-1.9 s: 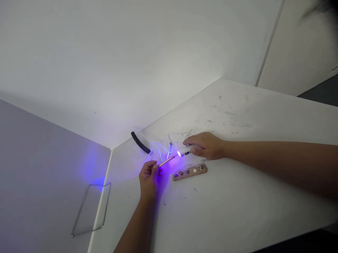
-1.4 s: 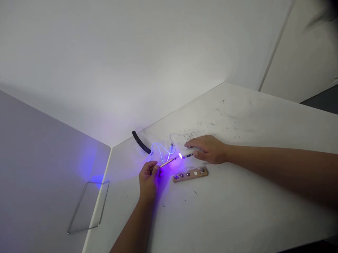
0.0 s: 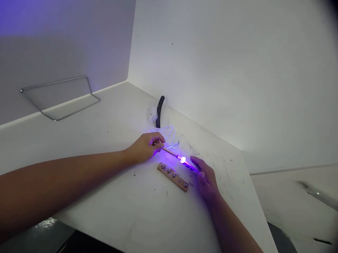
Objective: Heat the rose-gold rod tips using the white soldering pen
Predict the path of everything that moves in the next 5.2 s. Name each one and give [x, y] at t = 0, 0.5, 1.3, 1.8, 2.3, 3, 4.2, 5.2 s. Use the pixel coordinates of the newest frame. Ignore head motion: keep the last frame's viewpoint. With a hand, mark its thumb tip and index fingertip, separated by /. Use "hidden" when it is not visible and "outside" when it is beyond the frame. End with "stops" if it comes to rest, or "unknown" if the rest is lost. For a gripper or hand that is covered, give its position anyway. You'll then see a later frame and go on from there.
left hand: [163, 145]/[164, 145] [163, 145]/[164, 144] [163, 145]/[165, 143] [164, 143]/[165, 142] [163, 143]/[166, 141] [162, 143]/[165, 140] stops

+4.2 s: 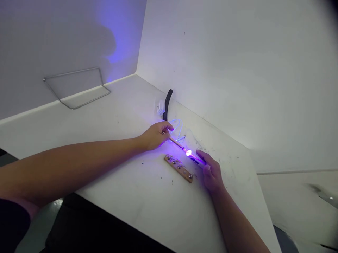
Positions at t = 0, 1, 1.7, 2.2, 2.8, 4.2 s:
rose-gold rod: [175, 143] [177, 143] [173, 138] [173, 142] [175, 145] [191, 170]
white pen-shaped lamp with cable: [197, 157] [198, 158] [207, 149] [207, 152] [211, 156] [230, 171]
left hand: [170, 136]/[173, 131] [169, 135]/[172, 131] [168, 133]/[169, 129] [168, 137]/[169, 133] [170, 140]/[172, 135] [180, 157]/[181, 154]
right hand: [206, 166]/[197, 152] [207, 164]/[196, 152] [210, 152]/[208, 147] [209, 153]/[204, 151] [221, 159]/[219, 150] [202, 185]/[207, 173]

